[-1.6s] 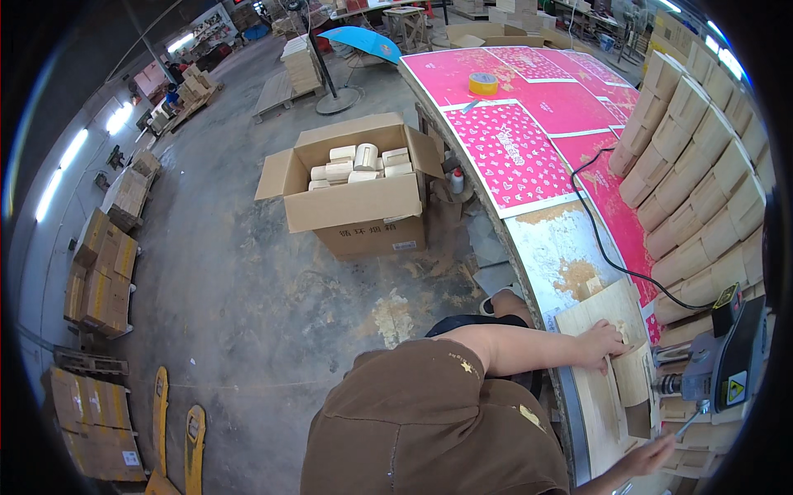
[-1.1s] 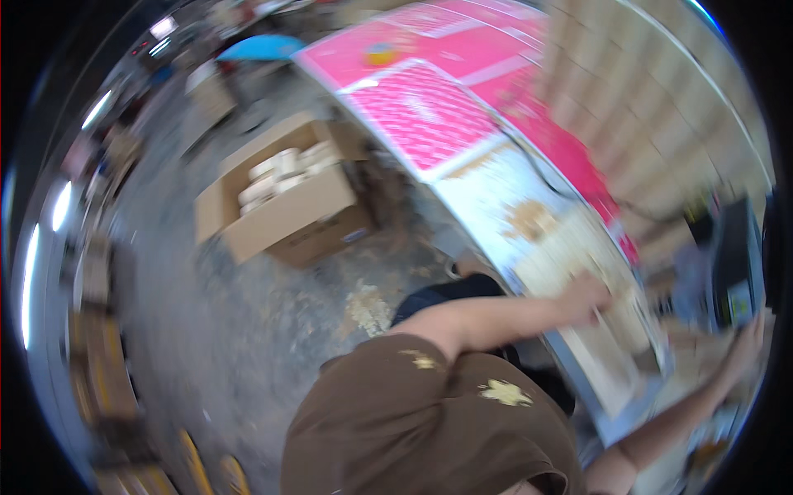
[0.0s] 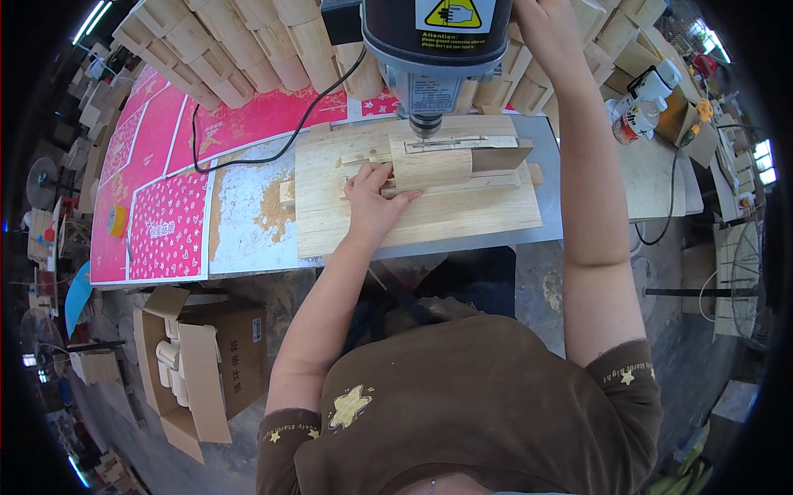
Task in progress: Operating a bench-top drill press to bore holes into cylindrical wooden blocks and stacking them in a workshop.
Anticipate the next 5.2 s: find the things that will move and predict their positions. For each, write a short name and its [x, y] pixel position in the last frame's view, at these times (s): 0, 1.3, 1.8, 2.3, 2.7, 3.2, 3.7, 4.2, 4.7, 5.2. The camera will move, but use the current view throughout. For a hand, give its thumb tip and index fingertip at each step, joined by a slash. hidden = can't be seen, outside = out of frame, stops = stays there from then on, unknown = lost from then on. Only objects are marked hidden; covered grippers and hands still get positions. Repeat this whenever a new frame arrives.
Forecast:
grooved cylindrical wooden block: [431, 165] [358, 221] [414, 205] [411, 205] [411, 205] [411, 205] [411, 205] [431, 177] [409, 163] [400, 165]
wooden drilling jig with metal guide: [483, 167] [438, 205] [479, 186] [468, 182] [467, 181] [469, 178] [468, 181] [486, 173] [463, 165] [454, 167]
left hand: [416, 198]/[399, 171] [330, 203]/[333, 220] [398, 170]/[394, 191] [243, 281]/[258, 281] [292, 484]/[295, 486] unknown
right hand: outside [481, 194]/[479, 173] [483, 174]/[481, 152] [472, 176]/[474, 155] [462, 176]/[468, 156] [466, 175]/[470, 150] [479, 167]/[479, 139] [493, 165]/[494, 138] [474, 162]/[473, 135] [464, 160]/[467, 129]

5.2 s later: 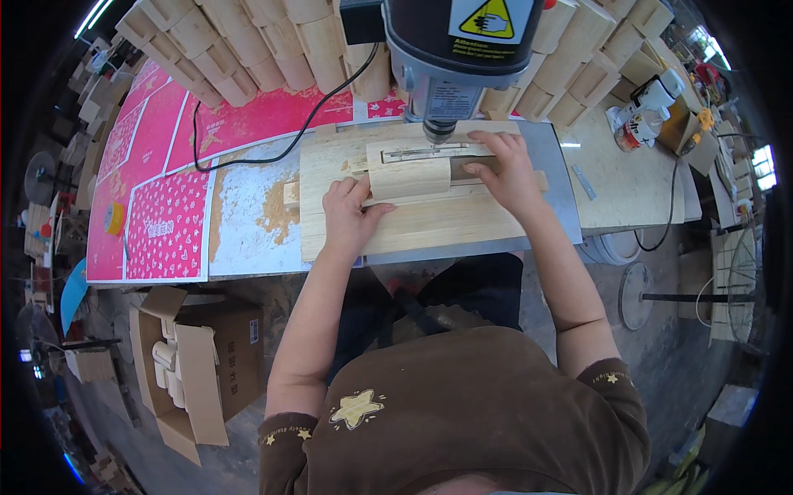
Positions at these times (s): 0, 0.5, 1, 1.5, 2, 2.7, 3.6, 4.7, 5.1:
grooved cylindrical wooden block: [409, 170] [410, 170] [409, 170] [438, 165] [440, 164] [454, 153] [220, 251] [167, 332] [167, 332]
wooden drilling jig with metal guide: [461, 172] [465, 171] [464, 171] [493, 168] [492, 167] [508, 161] [483, 224] [495, 220] [492, 243]
metal drill press feed lever: hidden [538, 42] [511, 114] [514, 113] [517, 113] hidden hidden hidden hidden
left hand: [389, 210]/[376, 176] [387, 209]/[376, 175] [387, 209]/[377, 175] [414, 203]/[401, 169] [416, 206]/[405, 170] [437, 189]/[415, 177] [189, 268]/[203, 255] [183, 350]/[195, 352] [169, 292]/[173, 293]
right hand: [472, 165]/[476, 134] outside/[537, 3] [498, 155]/[497, 149] outside [513, 155]/[509, 150] outside [514, 207]/[510, 209] [523, 201]/[518, 206] [517, 218]/[515, 217]

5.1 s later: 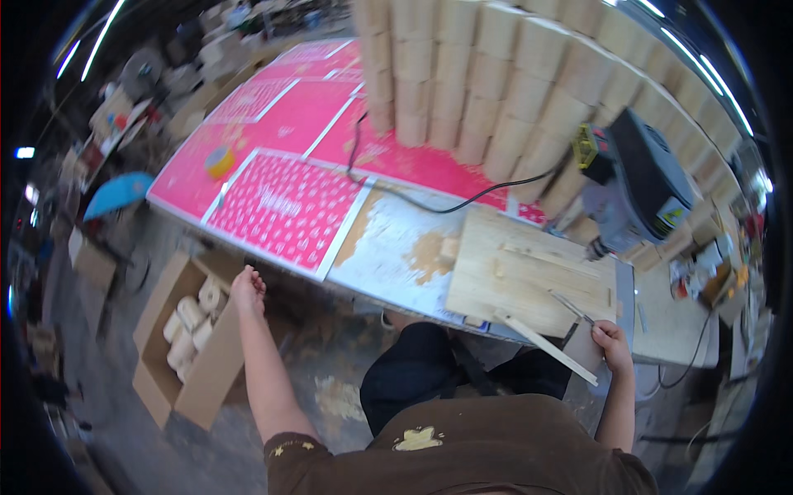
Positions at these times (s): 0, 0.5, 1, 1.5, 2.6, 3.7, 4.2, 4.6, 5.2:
grooved cylindrical wooden block: [370, 15] [370, 15] [370, 15] [370, 15] [370, 15] [370, 11] [352, 22] [373, 79] [422, 82]
wooden drilling jig with metal guide: [567, 346] [563, 350] [569, 323] [563, 322] [564, 322] [574, 343] [575, 338] [569, 331] [563, 318]
column of stacked wooden blocks: [378, 82] [378, 82] [378, 82] [378, 82] [378, 82] [375, 74] [364, 88] [381, 126] [423, 152]
left hand: [247, 264]/[251, 268] [403, 46]/[403, 56] [494, 46]/[492, 44] [585, 89]/[561, 66] [358, 101]/[339, 102] [395, 105]/[366, 91] [382, 117]/[353, 103] [400, 150]/[370, 127] [447, 191]/[409, 164]
right hand: [593, 331]/[590, 331] [592, 339]/[588, 335] [592, 334]/[597, 320] [589, 336]/[594, 323] [602, 339]/[607, 328] [614, 356]/[611, 340] [606, 350]/[609, 338] [605, 346]/[607, 330] [601, 335]/[607, 325]

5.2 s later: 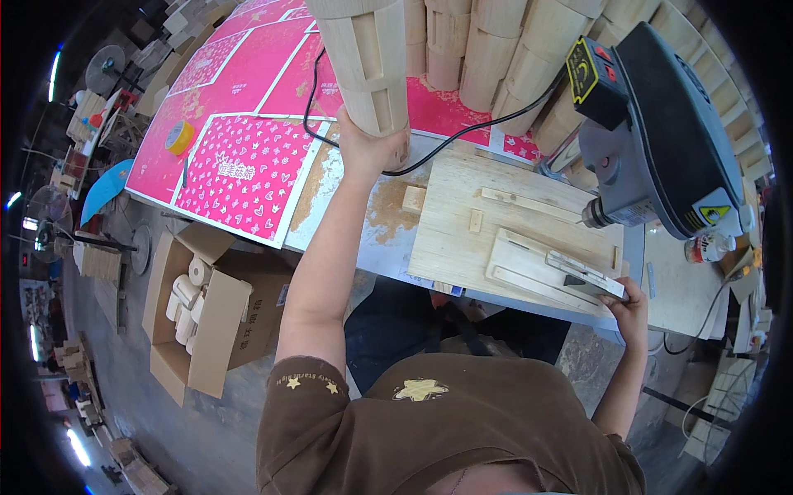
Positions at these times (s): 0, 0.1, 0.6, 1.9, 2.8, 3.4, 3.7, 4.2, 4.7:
grooved cylindrical wooden block: [352, 6] [361, 5] outside [495, 270] [530, 219] [523, 216] [519, 218] [523, 216] [550, 224]
wooden drilling jig with metal guide: [560, 275] [560, 272] [559, 267] [566, 277] [578, 241] [574, 239] [570, 238] [570, 239] [595, 248]
metal drill press feed lever: hidden hidden hidden hidden hidden hidden [676, 217] [645, 226] [687, 186]
left hand: [408, 128]/[360, 102] [412, 132]/[364, 106] [404, 77]/[300, 48] [471, 297]/[471, 237] [502, 250]/[499, 204] [495, 245]/[497, 210] [493, 244]/[500, 216] [494, 243]/[502, 215] [518, 249]/[527, 218]
right hand: [602, 301]/[610, 290] [601, 300]/[609, 290] [597, 293]/[605, 281] [604, 285]/[609, 268] [592, 240]/[603, 223] [717, 119]/[697, 115] [684, 227]/[679, 239] [628, 256]/[628, 259] [712, 162]/[697, 165]

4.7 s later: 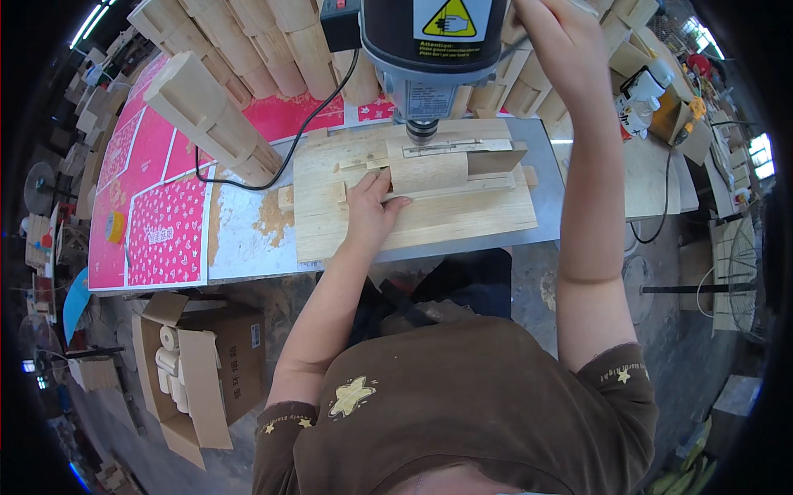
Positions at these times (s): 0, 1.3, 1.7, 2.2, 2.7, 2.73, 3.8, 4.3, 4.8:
grooved cylindrical wooden block: [428, 166] [432, 164] [339, 207] [421, 185] [400, 167] [401, 166] [402, 170] [431, 166] [429, 166]
wooden drilling jig with metal guide: [483, 167] [501, 168] [441, 198] [475, 189] [453, 168] [453, 167] [458, 170] [486, 167] [485, 166]
metal drill press feed lever: [513, 47] hidden hidden hidden hidden hidden [497, 108] [524, 59] [499, 108]
left hand: [404, 202]/[398, 170] [420, 199]/[397, 185] [318, 209]/[321, 214] [390, 182]/[380, 188] [388, 207]/[368, 171] [387, 208]/[369, 173] [388, 208]/[371, 176] [414, 204]/[396, 169] [414, 204]/[395, 170]
right hand: [520, 5]/[518, 22] [508, 158]/[506, 139] [493, 185]/[491, 163] [486, 186]/[486, 163] [466, 162]/[462, 136] [465, 161]/[462, 134] [501, 140]/[499, 145] [532, 30]/[537, 46] [499, 141]/[502, 137]

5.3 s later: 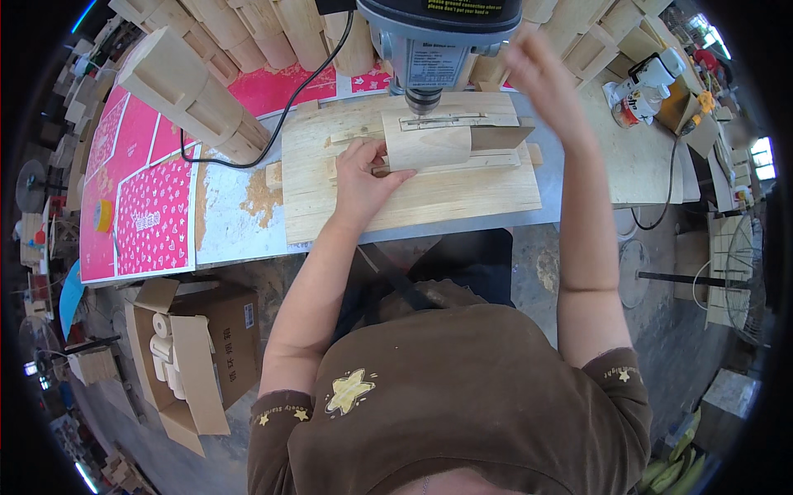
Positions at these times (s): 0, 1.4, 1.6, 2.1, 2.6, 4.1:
grooved cylindrical wooden block: [426, 139] [410, 166] [410, 151] [400, 140] [397, 141] [429, 140]
wooden drilling jig with metal guide: [487, 142] [468, 169] [465, 154] [459, 144] [457, 144] [488, 143]
left hand: [411, 175]/[392, 149] [365, 156]/[369, 171] [392, 182]/[369, 156] [383, 184]/[361, 150] [382, 184]/[360, 151] [409, 179]/[391, 145]
right hand: [498, 59]/[499, 48] [474, 164]/[477, 144] [473, 148]/[474, 122] [556, 2]/outside [531, 98]/[528, 98] [555, 54]/[549, 47]

